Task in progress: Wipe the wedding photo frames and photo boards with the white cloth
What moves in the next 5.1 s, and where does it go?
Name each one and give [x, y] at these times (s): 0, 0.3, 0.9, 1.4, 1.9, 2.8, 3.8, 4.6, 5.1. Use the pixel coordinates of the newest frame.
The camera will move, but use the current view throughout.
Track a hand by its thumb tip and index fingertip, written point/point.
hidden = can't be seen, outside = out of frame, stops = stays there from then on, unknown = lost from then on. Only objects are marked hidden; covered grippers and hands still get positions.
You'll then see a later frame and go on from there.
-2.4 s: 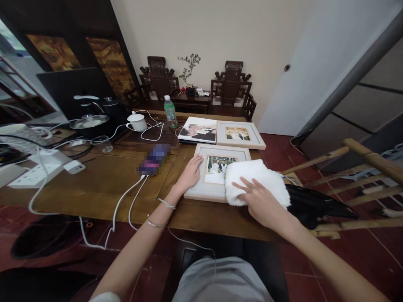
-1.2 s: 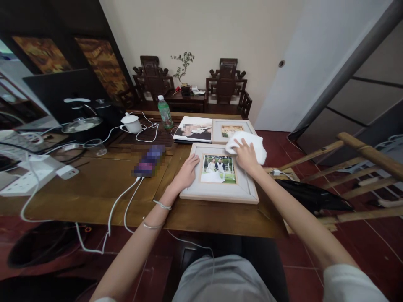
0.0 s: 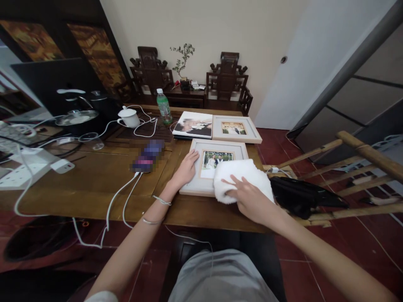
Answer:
white folded cloth: [242, 181] [237, 144] [238, 187] [238, 145] [228, 192] [237, 187] [233, 184] [227, 164] [215, 147]
right hand: [244, 200]/[224, 196] [236, 156]/[223, 150] [238, 206]/[217, 200] [233, 159]/[221, 153] [233, 213]/[208, 212] [240, 207]/[217, 205] [238, 204]/[214, 203] [225, 182]/[208, 178] [206, 160]/[199, 159]

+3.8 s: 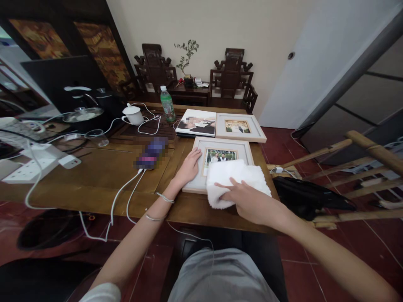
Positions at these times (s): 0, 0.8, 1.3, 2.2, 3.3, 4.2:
white folded cloth: [237, 183] [230, 163] [219, 146] [265, 176] [236, 175] [249, 151]
right hand: [241, 203]/[216, 202] [228, 181]/[211, 176] [209, 159]/[202, 157] [264, 195]/[249, 194] [224, 189]/[218, 190] [245, 164]/[233, 161]

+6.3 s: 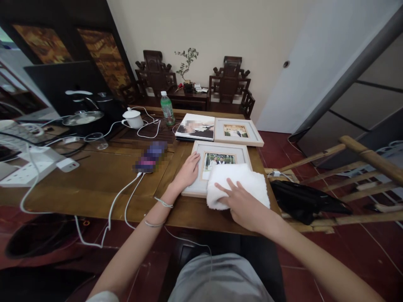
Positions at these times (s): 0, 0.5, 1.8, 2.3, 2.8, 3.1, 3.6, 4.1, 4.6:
white folded cloth: [237, 186] [240, 147] [241, 179] [243, 158] [244, 168] [243, 159] [243, 170] [242, 157] [241, 168]
right hand: [238, 207]/[216, 201] [235, 159]/[222, 152] [242, 196]/[222, 191] [244, 173]/[228, 166] [243, 186]/[229, 182] [243, 174]/[228, 170] [244, 191]/[228, 188] [240, 172]/[227, 168] [247, 186]/[228, 184]

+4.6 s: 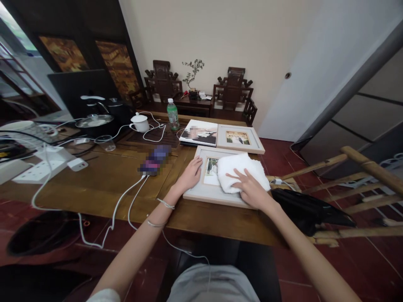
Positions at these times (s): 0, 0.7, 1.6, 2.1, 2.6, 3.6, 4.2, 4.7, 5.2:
white folded cloth: [242, 174] [240, 172] [242, 176] [242, 171] [242, 171] [241, 181] [245, 160] [231, 194] [241, 158]
right hand: [247, 193]/[229, 190] [239, 190]/[224, 186] [242, 195]/[226, 191] [243, 188]/[228, 185] [243, 188]/[228, 185] [240, 200]/[223, 194] [242, 173]/[230, 166] [235, 214]/[211, 209] [240, 171]/[225, 167]

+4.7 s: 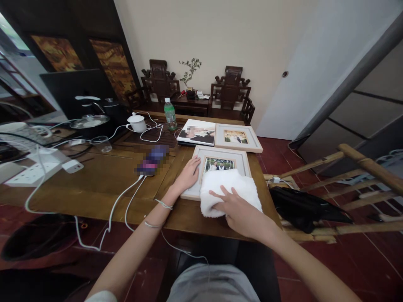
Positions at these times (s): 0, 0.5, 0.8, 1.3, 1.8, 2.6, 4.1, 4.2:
white folded cloth: [230, 193] [239, 157] [219, 184] [219, 146] [255, 175] [238, 157] [254, 156] [256, 160]
right hand: [233, 213]/[209, 209] [239, 170]/[223, 167] [217, 202]/[200, 199] [210, 158]/[206, 158] [254, 193]/[240, 188] [231, 170]/[221, 164] [251, 167]/[240, 164] [252, 171]/[241, 169]

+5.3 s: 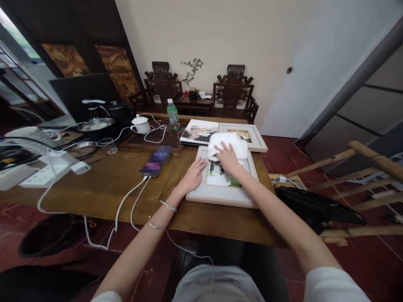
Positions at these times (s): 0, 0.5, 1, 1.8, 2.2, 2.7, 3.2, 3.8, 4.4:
white folded cloth: [227, 147] [266, 172] [250, 173] [244, 196] [246, 153] [230, 188] [223, 153] [240, 184] [224, 178]
left hand: [198, 173]/[209, 163] [199, 172]/[208, 163] [199, 173]/[209, 163] [199, 173]/[209, 162] [198, 172]/[208, 163] [203, 167]/[205, 157] [204, 165]/[205, 155] [205, 169]/[210, 162] [200, 169]/[208, 160]
right hand: [221, 157]/[215, 157] [258, 185]/[250, 183] [245, 185]/[232, 181] [243, 214]/[222, 208] [242, 165]/[230, 158] [230, 204]/[210, 204] [212, 166]/[206, 160] [233, 203]/[221, 201] [212, 192]/[205, 192]

